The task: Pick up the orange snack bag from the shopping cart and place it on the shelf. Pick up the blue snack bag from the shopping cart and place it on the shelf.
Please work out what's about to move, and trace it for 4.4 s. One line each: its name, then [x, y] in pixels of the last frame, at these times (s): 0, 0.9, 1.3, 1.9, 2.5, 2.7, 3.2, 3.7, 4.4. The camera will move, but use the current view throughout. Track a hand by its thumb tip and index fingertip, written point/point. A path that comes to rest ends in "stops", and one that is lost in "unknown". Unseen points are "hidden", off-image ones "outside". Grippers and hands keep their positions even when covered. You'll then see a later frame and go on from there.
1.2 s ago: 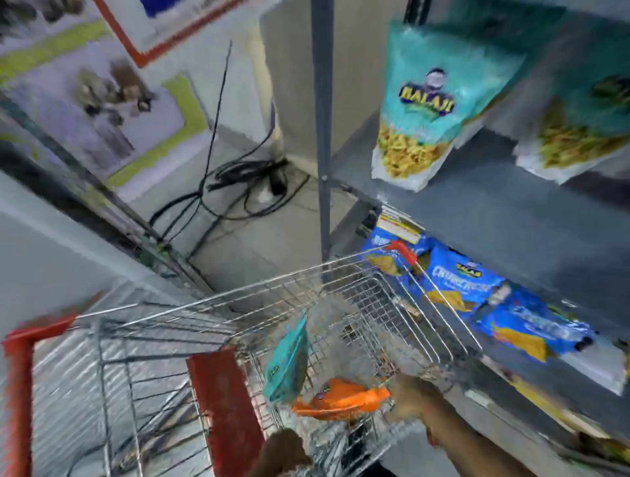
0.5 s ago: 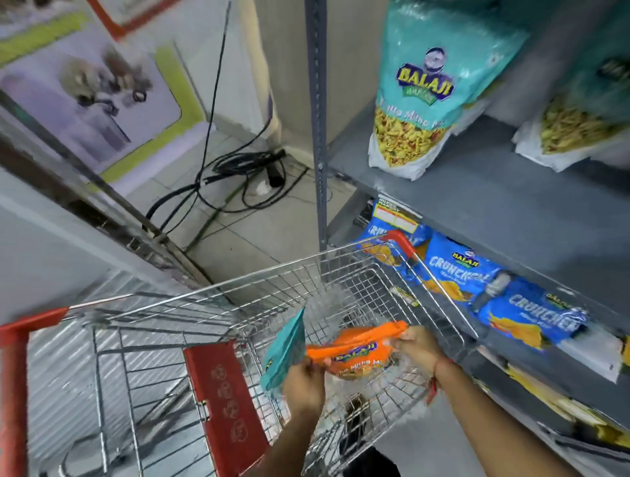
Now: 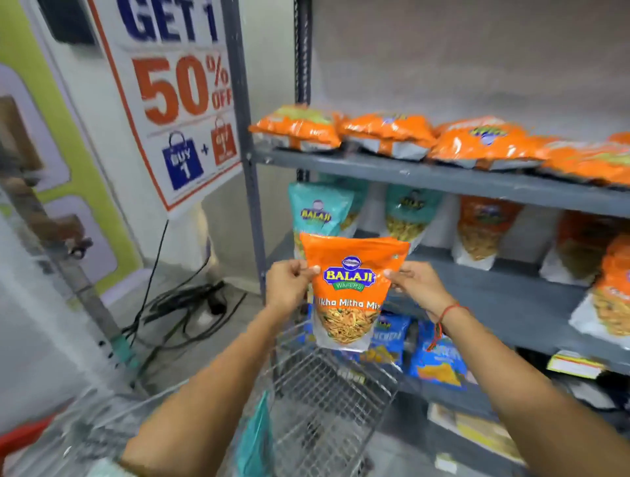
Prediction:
orange Balaji Tikha Mitha Mix bag: [348, 290] [469, 255] [506, 263] stops
teal Balaji Khatta Mitha Mix bag: [256, 441] [256, 441] [256, 441] [256, 441] [256, 441] [256, 441] [254, 440] [255, 419] [367, 251]
left hand: [319, 269]/[314, 282] [445, 218]/[438, 225] [487, 238]/[483, 245] [477, 242]/[471, 240] [266, 286]/[259, 293] [219, 392]/[219, 408] [262, 462]/[248, 472] [237, 450]/[233, 457] [328, 227]/[325, 238]
right hand: [386, 274]/[381, 274] [518, 229]/[516, 238] [550, 243]/[553, 253] [540, 242]/[552, 244] [342, 257]/[344, 243] [297, 332]/[294, 319] [283, 419]/[272, 418] [276, 397]/[274, 397] [405, 228]/[422, 242]

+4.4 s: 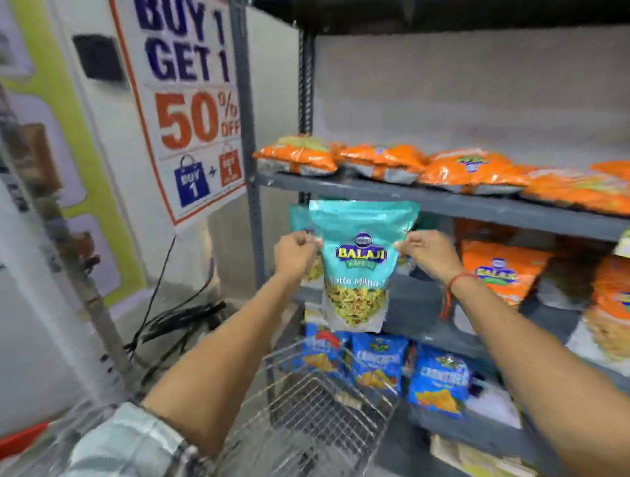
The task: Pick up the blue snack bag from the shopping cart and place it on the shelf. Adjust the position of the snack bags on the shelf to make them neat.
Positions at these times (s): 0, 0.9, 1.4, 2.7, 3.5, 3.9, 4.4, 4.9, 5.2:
teal Balaji Khatta Mitha Mix bag: [358, 266] [408, 251] [405, 256] [401, 264] stops
orange Balaji Tikha Mitha Mix bag: [608, 320] [608, 320] [608, 320] [608, 320] [608, 320] [608, 320] [608, 320] [629, 321] outside
left hand: [322, 243]/[319, 253] [375, 224]/[374, 231] [380, 239]/[380, 242] [390, 293]/[375, 287] [485, 321]/[470, 304] [483, 320]/[463, 306] [553, 338]/[548, 328] [606, 356]/[582, 337] [611, 355]/[582, 336]
right hand: [394, 245]/[410, 259] [443, 235]/[450, 245] [433, 249]/[436, 258] [401, 302]/[417, 284] [501, 331]/[518, 318] [497, 328]/[502, 313] [597, 353]/[611, 346] [626, 368]/outside [625, 367]/outside

